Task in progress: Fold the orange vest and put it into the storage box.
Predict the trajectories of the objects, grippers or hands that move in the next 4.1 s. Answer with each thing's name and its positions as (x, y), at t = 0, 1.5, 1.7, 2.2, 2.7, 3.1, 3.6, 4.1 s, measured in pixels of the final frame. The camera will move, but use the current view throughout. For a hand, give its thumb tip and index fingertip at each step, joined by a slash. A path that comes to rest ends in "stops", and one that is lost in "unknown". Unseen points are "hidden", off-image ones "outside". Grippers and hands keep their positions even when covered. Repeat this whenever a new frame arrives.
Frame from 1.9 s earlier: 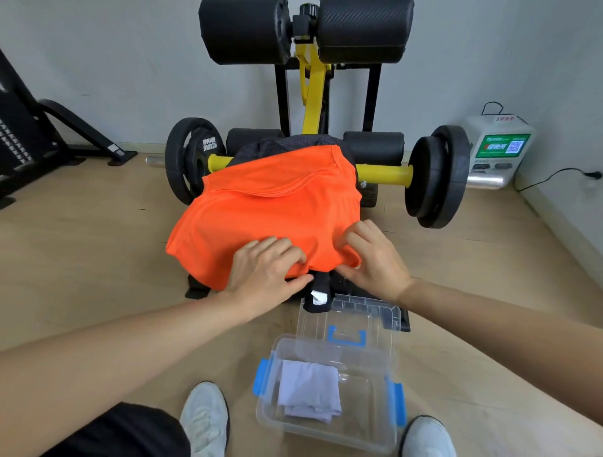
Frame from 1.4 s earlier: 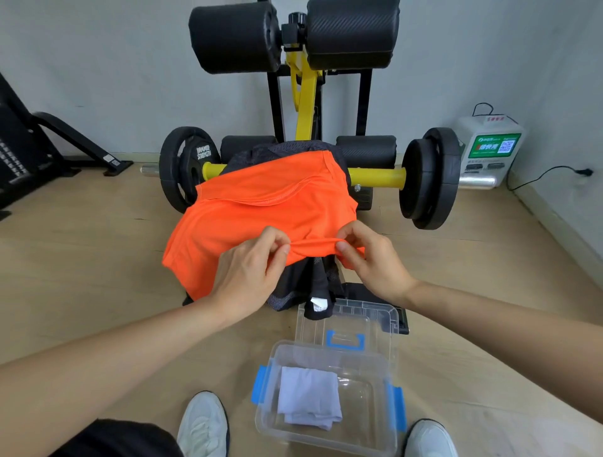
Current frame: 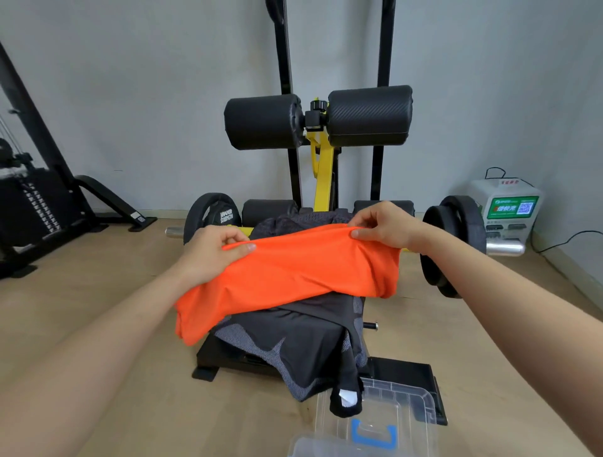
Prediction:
orange vest: (287, 269) (303, 240) (303, 243) (308, 243) (304, 243) (300, 246) (290, 260) (266, 256)
left hand: (255, 245)/(248, 247) (322, 268)/(321, 253) (325, 274)/(325, 251) (324, 273)/(334, 258) (321, 270)/(332, 262) (330, 276)/(338, 263) (279, 252)/(284, 251) (336, 254)/(324, 241)
right hand: (351, 233)/(348, 233) (368, 252)/(370, 245) (379, 269)/(376, 251) (383, 251)/(382, 271) (382, 251)/(379, 249) (384, 233)/(388, 224) (311, 262)/(308, 233) (340, 280)/(334, 249)

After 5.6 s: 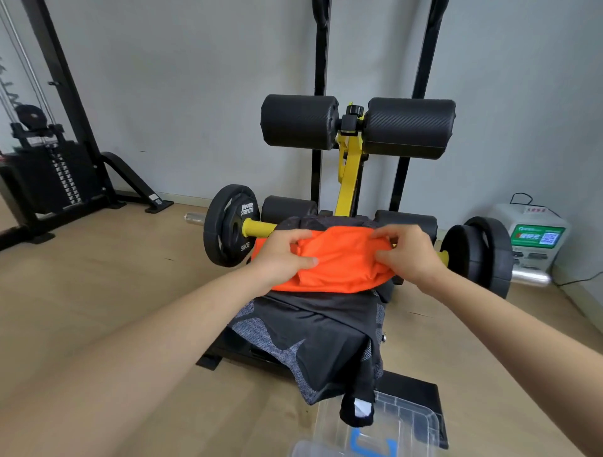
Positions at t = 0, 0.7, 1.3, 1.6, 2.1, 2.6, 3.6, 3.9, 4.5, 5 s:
orange vest: (332, 259) (305, 264) (319, 264) (321, 258) (322, 260) (289, 264) (298, 260) (318, 279) (372, 313) outside
left hand: (316, 265)/(312, 236) (264, 273)/(262, 245) (313, 273)/(313, 253) (320, 277)/(318, 253) (297, 268)/(293, 254) (270, 265)/(268, 239) (291, 252)/(283, 211) (313, 280)/(313, 243) (366, 303)/(360, 281) outside
right hand: (381, 254)/(371, 236) (339, 274)/(338, 237) (344, 263)/(348, 237) (353, 262)/(344, 235) (359, 250)/(347, 215) (293, 283)/(288, 237) (321, 275)/(317, 256) (346, 278)/(332, 250) (418, 330)/(410, 283) outside

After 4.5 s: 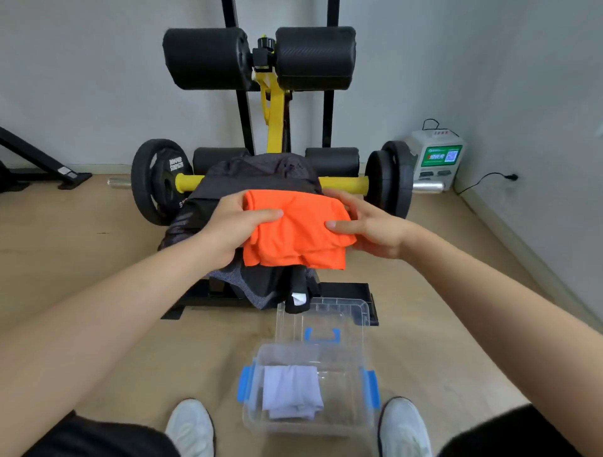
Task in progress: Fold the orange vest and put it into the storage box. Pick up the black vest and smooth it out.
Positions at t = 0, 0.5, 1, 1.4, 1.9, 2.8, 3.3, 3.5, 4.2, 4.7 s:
orange vest: (298, 228) (333, 359) (299, 387) (288, 386) (287, 387) (291, 383) stops
black vest with gray pattern: (247, 269) (247, 269) (247, 269) (247, 269) (247, 269) (247, 269) (254, 221) (251, 218) (250, 229) (251, 229)
left hand: (283, 213)/(277, 196) (319, 364)/(309, 349) (277, 386)/(275, 357) (264, 395)/(262, 370) (264, 397)/(264, 375) (252, 227)/(253, 214) (250, 211)/(248, 214) (239, 199)/(239, 204) (229, 204)/(225, 192) (225, 199)/(228, 176)
right hand: (325, 225)/(320, 194) (353, 358)/(352, 327) (310, 390)/(322, 362) (303, 410)/(297, 385) (302, 409)/(296, 382) (286, 222)/(290, 209) (290, 197)/(290, 200) (297, 189)/(299, 191) (294, 206)/(293, 206) (291, 198)/(291, 198)

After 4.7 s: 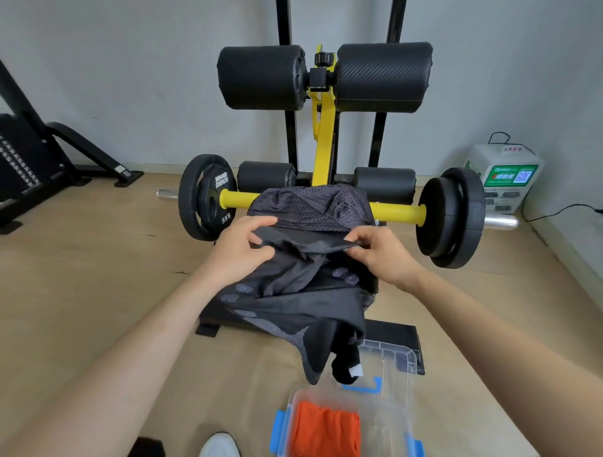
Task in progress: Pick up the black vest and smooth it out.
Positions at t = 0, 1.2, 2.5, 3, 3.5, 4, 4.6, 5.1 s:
black vest with gray pattern: (301, 292) (325, 310) (459, 299) (448, 356) (463, 297) (456, 311) (524, 304) (452, 337)
left hand: (274, 251)/(278, 223) (292, 287)/(275, 287) (412, 268)/(400, 267) (453, 256)/(448, 261) (399, 223)/(405, 217) (448, 207)/(453, 199) (416, 295)/(419, 305) (371, 253)/(373, 247)
right hand: (346, 251)/(347, 253) (361, 258)/(368, 259) (523, 216)/(529, 228) (475, 240)/(483, 252) (502, 226)/(519, 239) (456, 228)/(448, 225) (559, 201)/(549, 197) (535, 217)/(533, 227)

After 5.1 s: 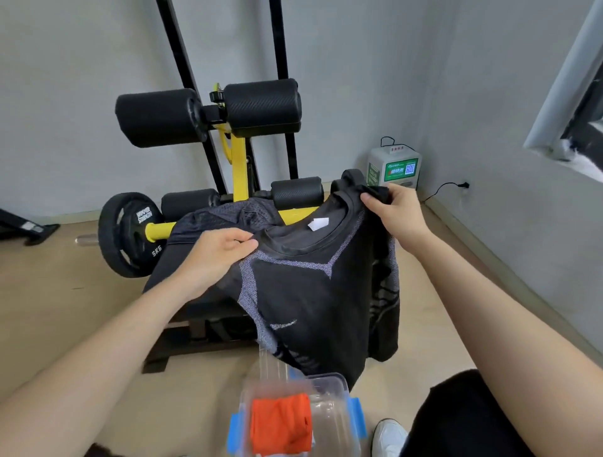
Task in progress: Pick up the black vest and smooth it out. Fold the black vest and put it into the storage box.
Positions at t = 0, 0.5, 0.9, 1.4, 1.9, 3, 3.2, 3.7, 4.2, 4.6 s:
black vest with gray pattern: (316, 287) (249, 294) (185, 316) (190, 289) (196, 254) (209, 273) (209, 273) (209, 273) (217, 271) (213, 264)
left hand: (257, 243)/(258, 238) (152, 205)/(153, 215) (84, 207)/(78, 218) (93, 198)/(96, 204) (113, 155)/(114, 162) (154, 254)/(159, 249) (165, 267)/(170, 259) (227, 322)/(236, 298) (236, 323)/(238, 299) (261, 311)/(253, 305)
right hand: (361, 194)/(366, 202) (320, 176)/(322, 178) (266, 198)/(288, 207) (239, 177)/(240, 183) (239, 135)/(237, 138) (275, 225)/(264, 223) (268, 246)/(265, 241) (284, 332)/(293, 320) (286, 312)/(285, 289) (277, 297)/(270, 284)

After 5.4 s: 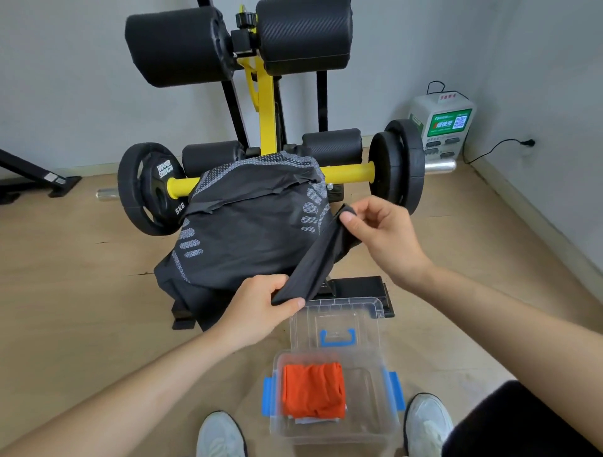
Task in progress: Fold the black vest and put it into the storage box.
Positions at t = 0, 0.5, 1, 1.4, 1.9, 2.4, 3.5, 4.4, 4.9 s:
black vest with gray pattern: (254, 236) (260, 226) (255, 227) (255, 220) (257, 217) (259, 214) (247, 202) (243, 219) (242, 210)
left hand: (304, 300)/(291, 305) (232, 292)/(211, 301) (194, 275)/(186, 271) (158, 218)/(161, 218) (156, 215)/(144, 194) (211, 267)/(211, 253) (185, 244)/(188, 246) (157, 214)/(164, 210) (183, 180)/(186, 182)
right hand: (344, 215)/(346, 223) (363, 185)/(362, 192) (359, 174)/(359, 183) (352, 177)/(350, 185) (337, 186)/(340, 177) (313, 257)/(314, 231) (287, 230)/(288, 233) (293, 196)/(291, 203) (272, 164)/(274, 164)

